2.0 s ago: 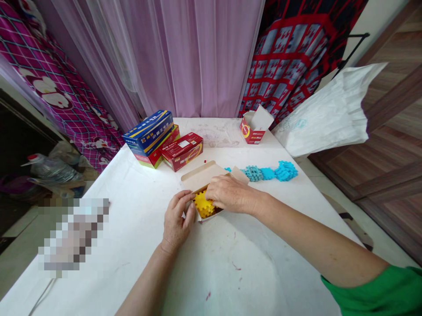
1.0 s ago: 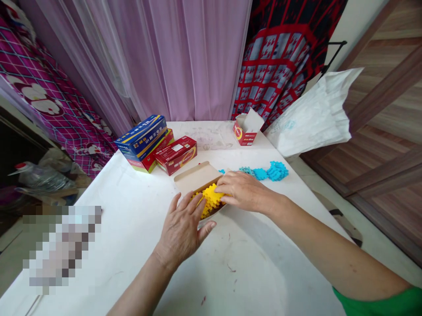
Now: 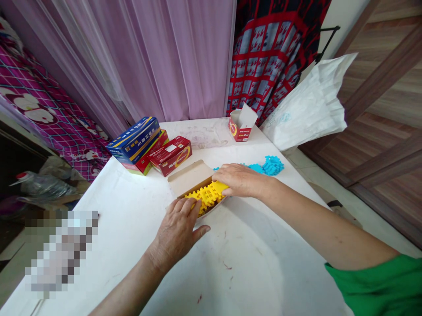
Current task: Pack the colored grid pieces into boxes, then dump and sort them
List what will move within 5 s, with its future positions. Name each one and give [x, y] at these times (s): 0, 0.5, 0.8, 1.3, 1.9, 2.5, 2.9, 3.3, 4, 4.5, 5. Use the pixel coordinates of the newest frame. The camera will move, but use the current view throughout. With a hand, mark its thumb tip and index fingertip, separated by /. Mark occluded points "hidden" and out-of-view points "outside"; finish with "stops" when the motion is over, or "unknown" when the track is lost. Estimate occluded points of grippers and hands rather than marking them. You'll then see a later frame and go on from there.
white and red cardboard box: [198, 193] [198, 192] [197, 192] [202, 191] [199, 197] [202, 194] [202, 201] [203, 201] [204, 201] [208, 200] [208, 201]
yellow grid pieces: [206, 195] [205, 195] [204, 194] [210, 193] [202, 201] [203, 200] [203, 209] [205, 211] hidden hidden hidden
left hand: [208, 226]/[203, 204] [216, 227]/[210, 204] [219, 225]/[212, 203] [215, 225]/[210, 205] [176, 213]/[175, 201] [185, 198]/[183, 183] [185, 194]/[180, 191] [174, 201]/[182, 186] [185, 215]/[188, 200] [197, 218]/[201, 203] [196, 218]/[201, 190]
right hand: [224, 192]/[216, 183] [221, 191]/[215, 189] [218, 190]/[216, 191] [231, 164]/[224, 163] [218, 186]/[212, 175] [219, 195]/[214, 179] [226, 192]/[216, 180] [219, 201]/[213, 183] [218, 206]/[211, 189] [216, 215]/[207, 200] [231, 199]/[226, 185]

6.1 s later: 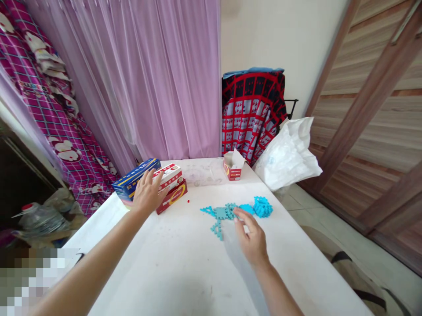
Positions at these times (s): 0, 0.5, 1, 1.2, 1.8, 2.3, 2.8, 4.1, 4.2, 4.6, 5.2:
open red cardboard box: [233, 166] [231, 164] [229, 162] [223, 185] [181, 249] [178, 257] [181, 253] [194, 265] [194, 264] [207, 259] [191, 251]
left hand: [168, 189]/[164, 174] [182, 224]/[184, 212] [180, 224]/[183, 213] [164, 222]/[163, 210] [156, 269]/[138, 242] [152, 300]/[141, 271] [162, 301]/[155, 242] [188, 303]/[183, 249] [186, 297]/[183, 251] [182, 286]/[190, 266] [178, 285]/[179, 282]

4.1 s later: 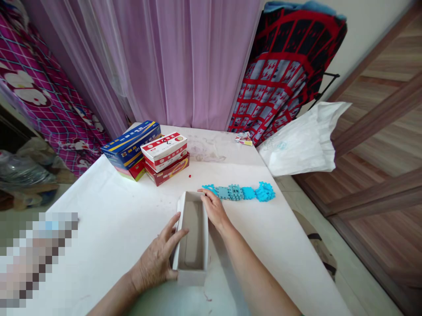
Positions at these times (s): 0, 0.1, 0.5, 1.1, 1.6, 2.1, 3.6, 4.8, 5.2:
open red cardboard box: [192, 237] [192, 236] [203, 231] [192, 227] [195, 229] [199, 234] [203, 227] stops
stack of teal square grid pieces: [235, 191] [235, 191] [235, 193] [233, 192] [231, 189] [201, 207] stops
solid teal square grid piece: [223, 192] [223, 192] [223, 192] [223, 192] [223, 192] [223, 192] [223, 192] [222, 191] [206, 218]
left hand: [189, 273]/[187, 229] [187, 267]/[186, 230] [181, 255]/[190, 240] [183, 264]/[183, 258] [174, 258]/[186, 235] [173, 260]/[187, 236] [180, 256]/[191, 236] [173, 255]/[187, 235] [178, 255]/[189, 235]
right hand: [201, 196]/[196, 193] [206, 193]/[201, 190] [242, 199]/[233, 183] [238, 200]/[229, 184] [232, 200]/[225, 182] [204, 219]/[195, 200] [210, 223]/[207, 231] [225, 198]/[222, 185] [211, 227]/[205, 210]

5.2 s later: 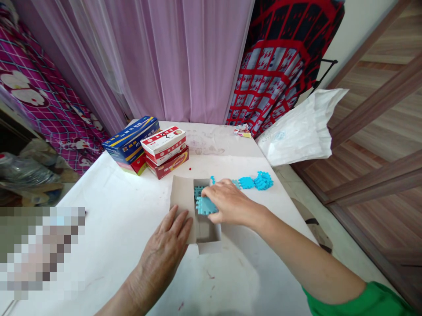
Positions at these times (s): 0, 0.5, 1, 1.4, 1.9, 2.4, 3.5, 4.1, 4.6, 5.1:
teal square grid piece: [236, 183] [236, 183] [236, 183] [236, 183] [234, 185] [233, 186] [202, 211] stops
left hand: [182, 238]/[191, 221] [183, 239]/[192, 222] [183, 239]/[192, 222] [182, 240]/[192, 222] [182, 240]/[192, 222] [182, 240]/[193, 220] [179, 240]/[190, 223] [173, 241]/[186, 224] [176, 249]/[191, 228] [202, 253]/[196, 221]
right hand: [211, 213]/[206, 198] [207, 213]/[202, 204] [204, 213]/[201, 207] [215, 221]/[215, 228] [222, 197]/[217, 200] [237, 191]/[232, 184] [216, 198]/[214, 196] [217, 199]/[220, 189] [222, 205]/[223, 197] [228, 205]/[227, 198]

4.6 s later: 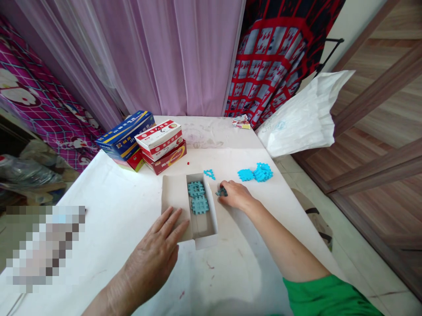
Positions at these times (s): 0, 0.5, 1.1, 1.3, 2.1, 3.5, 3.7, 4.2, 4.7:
blue triangular grid piece: [210, 174] [210, 174] [208, 172] [210, 174] [224, 190] stops
thick stack of blue square grid pieces: [263, 171] [263, 171] [263, 171] [263, 171] [266, 167] [262, 172] [260, 168] [201, 217] [200, 225]
left hand: [174, 243]/[188, 222] [200, 246]/[193, 215] [202, 240]/[197, 214] [202, 242]/[196, 214] [203, 243]/[195, 214] [203, 241]/[197, 213] [203, 239]/[195, 210] [202, 239]/[188, 209] [202, 239]/[190, 208]
right hand: [221, 198]/[221, 190] [226, 198]/[225, 191] [208, 178]/[209, 171] [212, 177]/[212, 172] [251, 177]/[239, 172] [266, 177]/[256, 167] [258, 178]/[248, 164] [204, 226]/[196, 207] [203, 234]/[198, 216]

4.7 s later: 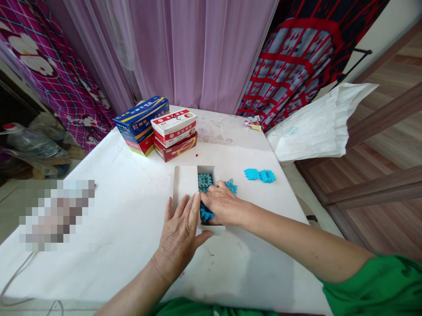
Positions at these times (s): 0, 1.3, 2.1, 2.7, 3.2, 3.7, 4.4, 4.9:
thin stack of blue square grid pieces: [267, 176] [266, 175] [210, 178] [205, 181] [208, 191] [208, 191] [211, 188] [211, 188]
right hand: [207, 221]/[204, 204] [268, 183]/[259, 167] [211, 188]/[204, 171] [208, 187]/[206, 172] [211, 205]/[209, 193] [213, 204]/[213, 199] [259, 181]/[244, 168] [251, 180]/[245, 166]

